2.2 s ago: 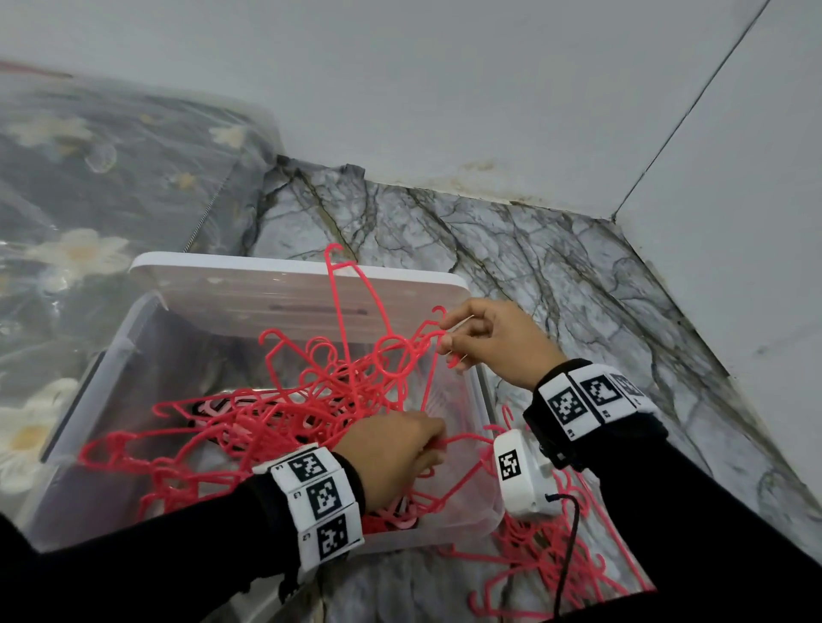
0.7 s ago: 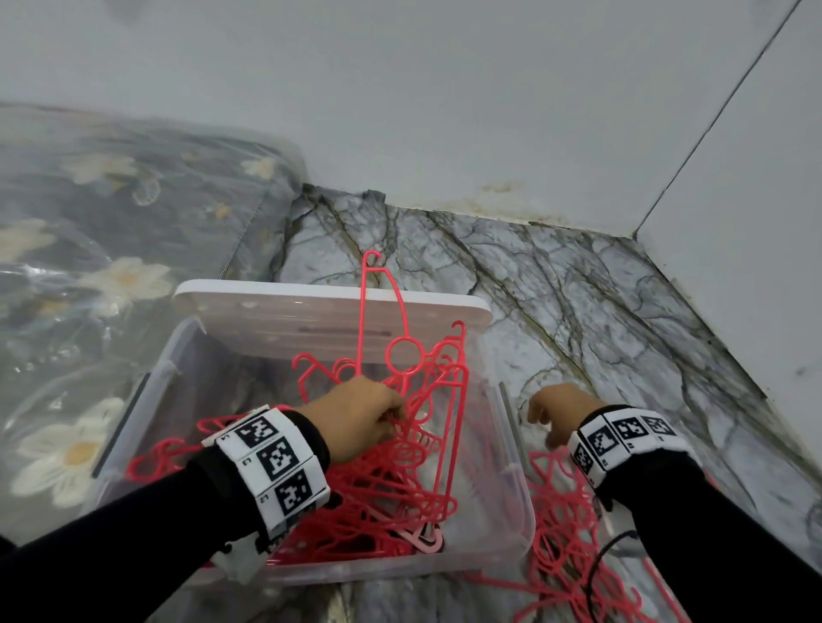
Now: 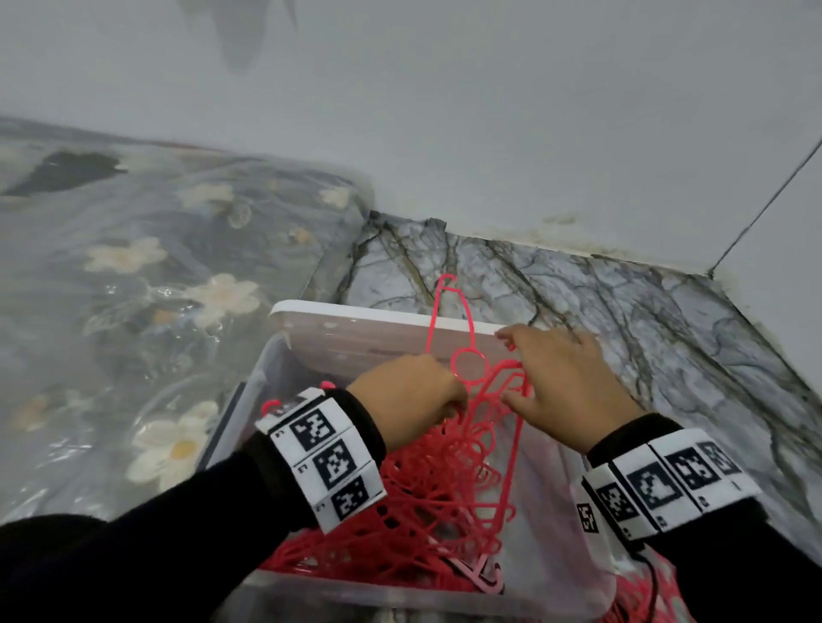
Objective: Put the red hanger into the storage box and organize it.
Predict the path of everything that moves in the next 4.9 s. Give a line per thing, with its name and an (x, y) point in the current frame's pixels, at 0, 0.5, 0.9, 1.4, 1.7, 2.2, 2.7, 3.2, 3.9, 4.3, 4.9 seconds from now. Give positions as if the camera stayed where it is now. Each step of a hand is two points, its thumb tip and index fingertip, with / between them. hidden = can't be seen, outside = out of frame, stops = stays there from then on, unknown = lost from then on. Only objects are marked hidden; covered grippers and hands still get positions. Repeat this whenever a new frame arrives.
tangled pile of red hangers: (417, 488) (400, 490) (401, 496) (406, 494) (406, 493) (403, 495) (402, 494) (401, 485) (403, 492) stops
red plastic hanger: (467, 367) (489, 387) (505, 389) (496, 397) (500, 392) hidden hidden hidden hidden hidden hidden
left hand: (454, 408)/(463, 409) (418, 385)/(433, 389) (441, 381)/(451, 378) (430, 383)/(442, 382) (429, 391)/(441, 389) (419, 398)/(428, 397) (422, 394)/(428, 393) (407, 368)/(417, 370) (432, 351)/(434, 347) (400, 342)/(407, 353) (299, 398)/(317, 402)
right hand: (500, 385)/(496, 335) (530, 387)/(514, 351) (417, 433)/(424, 411) (447, 414)/(453, 420) (452, 395)/(459, 407) (445, 442)/(453, 420) (438, 446)/(439, 436) (458, 407)/(462, 389) (428, 394)/(426, 392) (427, 411)/(441, 416) (448, 404)/(455, 413)

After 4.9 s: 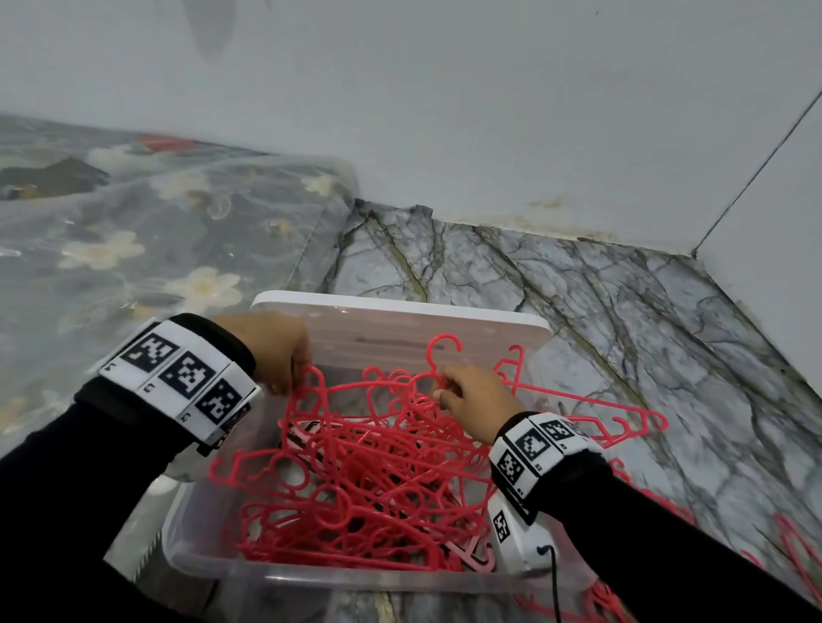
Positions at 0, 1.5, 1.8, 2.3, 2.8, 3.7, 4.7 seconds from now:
red hanger stack: (308, 417) (342, 336) (360, 345) (340, 286) (380, 291) (382, 280) (395, 269)
red plastic hanger: hidden hidden hidden (488, 397) (458, 340) (479, 336) (446, 261)
left hand: (283, 389)/(301, 392) (363, 300)/(338, 316) (380, 313)/(357, 327) (346, 252)/(325, 279) (372, 269)/(372, 293) (369, 272)/(383, 290) (393, 272)/(387, 289)
right hand: (435, 389)/(442, 398) (475, 376)/(470, 365) (467, 373)/(464, 374) (481, 392)/(484, 390) (502, 319)/(505, 323) (518, 315)/(507, 320) (557, 267)/(597, 258)

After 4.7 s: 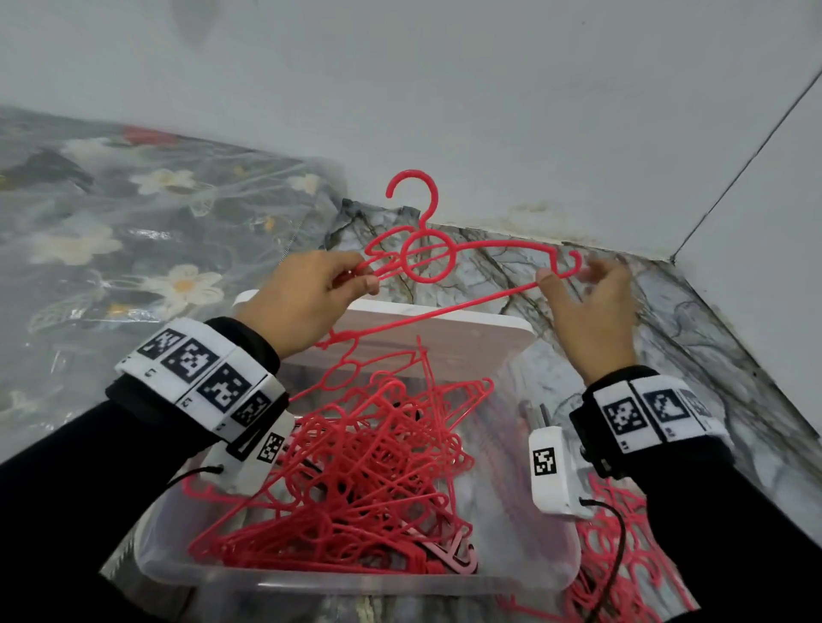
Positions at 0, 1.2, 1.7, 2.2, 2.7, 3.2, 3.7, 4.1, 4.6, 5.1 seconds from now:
tangled pile of red hangers: (366, 478) (366, 478) (366, 478) (366, 478) (366, 478) (366, 478) (366, 478) (347, 487) (388, 470) (390, 456)
red hanger stack: (379, 270) (385, 271) (386, 312) (411, 298) (347, 249) (389, 315) (387, 304) (373, 292) (366, 293) (364, 305)
red plastic hanger: (430, 263) (429, 267) (418, 322) (449, 320) (488, 310) (422, 331) (400, 306) hidden hidden hidden
red plastic hanger: hidden hidden hidden hidden hidden hidden hidden hidden (395, 404) (401, 380)
left hand: (377, 273)/(371, 290) (386, 285)/(377, 301) (384, 317)/(371, 329) (417, 310)/(413, 314) (330, 236)/(340, 238) (380, 291)/(370, 309) (388, 292)/(359, 301) (363, 271)/(335, 293) (365, 277)/(336, 300) (382, 313)/(346, 318)
right hand: (540, 270)/(579, 262) (423, 374)/(424, 381) (439, 377)/(440, 375) (461, 304)/(466, 316) (508, 309)/(501, 300) (444, 321)/(433, 312) (405, 359)/(403, 346) (337, 397)/(334, 389) (450, 323)/(439, 321) (491, 273)/(480, 265)

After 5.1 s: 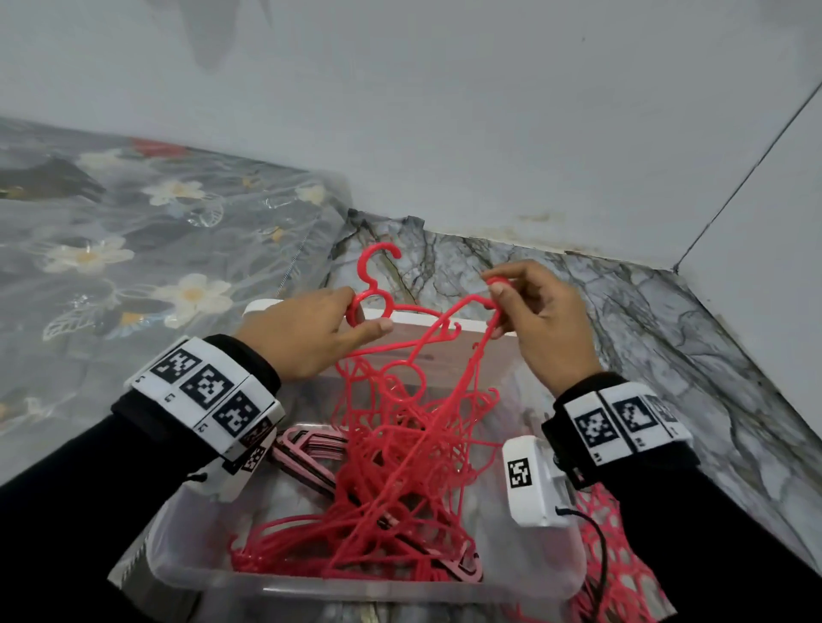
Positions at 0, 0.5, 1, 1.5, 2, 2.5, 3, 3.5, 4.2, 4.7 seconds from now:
tangled pile of red hangers: (398, 462) (406, 463) (400, 473) (401, 472) (391, 478) (371, 496) (365, 500) (372, 504) stops
red hanger stack: (372, 315) (374, 334) (326, 336) (382, 311) (384, 297) (378, 289) (380, 296) (361, 250) (376, 259) (387, 263)
red plastic hanger: (408, 388) (412, 392) (423, 395) (429, 367) (403, 366) (401, 363) (406, 345) (398, 306) (400, 324) (412, 327)
left hand: (390, 323)/(355, 327) (355, 352)/(362, 332) (303, 339)/(310, 330) (398, 285)/(363, 318) (373, 297)/(368, 309) (366, 289)/(363, 302) (390, 307)/(378, 305) (355, 232)/(361, 252) (370, 252)/(370, 263) (383, 263)/(382, 270)
right hand: (496, 284)/(485, 277) (478, 302)/(462, 301) (507, 291)/(495, 289) (541, 271)/(534, 265) (532, 306)/(513, 275) (372, 452)/(364, 414) (368, 419)/(382, 385) (409, 372)/(415, 376) (383, 420)/(380, 415) (363, 435)/(369, 439)

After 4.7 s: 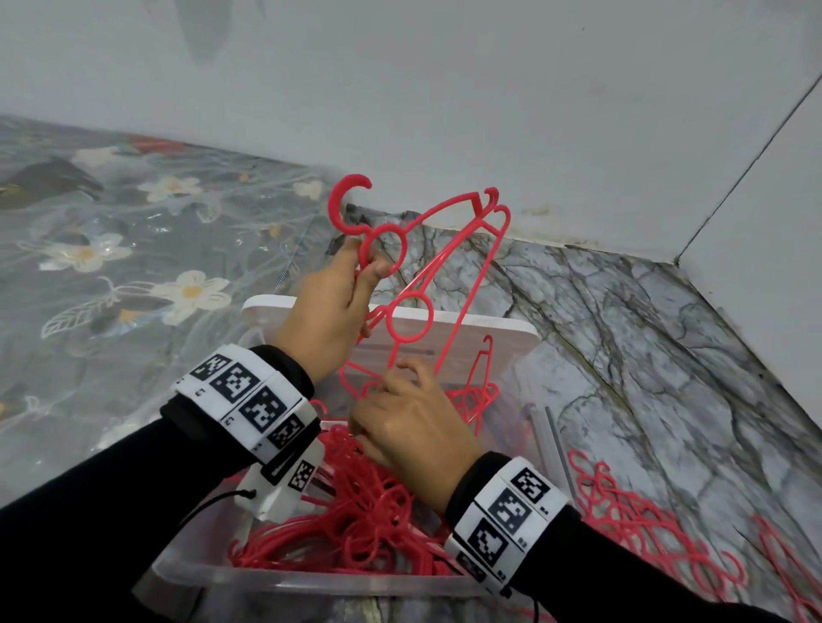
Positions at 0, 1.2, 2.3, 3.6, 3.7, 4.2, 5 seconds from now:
red hanger stack: (385, 257) (427, 334) (364, 304) (410, 354) (408, 354) (381, 338) (376, 340)
red plastic hanger: (411, 321) (444, 334) hidden hidden hidden hidden hidden
left hand: (381, 257)/(380, 264) (428, 334)/(407, 340) (354, 280)/(329, 310) (424, 360)/(376, 347) (419, 347)/(381, 336) (379, 316)/(361, 295) (373, 322)/(356, 312)
right hand: (363, 430)/(369, 434) (462, 327)/(460, 315) (389, 458)/(384, 454) (436, 318)/(426, 313) (443, 305)/(435, 292) (449, 381)/(456, 383) (435, 388)/(434, 387)

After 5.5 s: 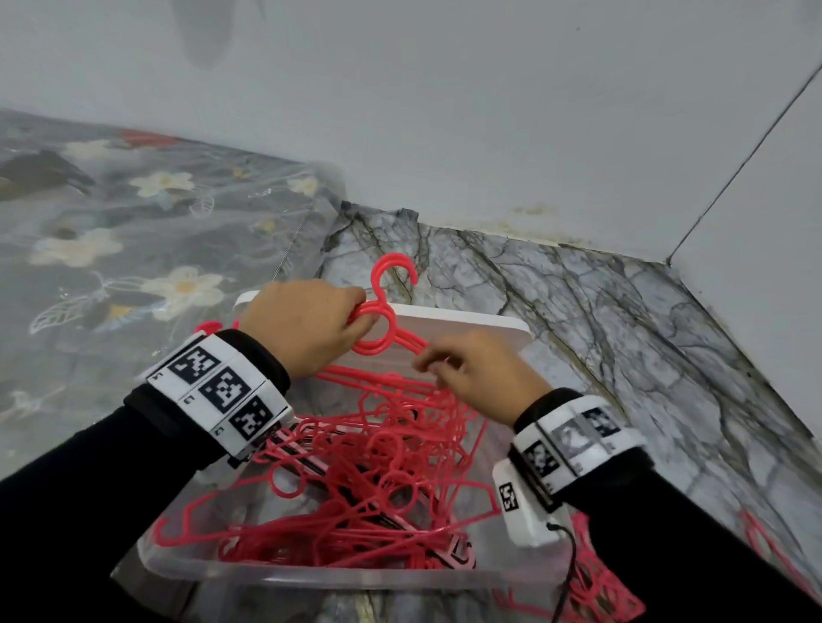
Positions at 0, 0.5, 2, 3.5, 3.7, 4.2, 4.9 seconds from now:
red hanger stack: (370, 337) (356, 328) (328, 281) (351, 258) (355, 262) (354, 259) (393, 322)
red plastic hanger: hidden hidden (448, 424) (409, 384) (399, 404) (403, 382) (431, 342)
left hand: (379, 308)/(347, 316) (355, 297)/(335, 291) (319, 255)/(302, 267) (338, 245)/(330, 248) (346, 253)/(334, 257) (343, 252)/(335, 259) (408, 328)/(387, 325)
right hand: (436, 364)/(414, 367) (444, 407)/(445, 402) (430, 392)/(431, 392) (426, 357)/(414, 345) (419, 389)/(410, 376) (419, 352)/(416, 326) (420, 324)/(430, 311)

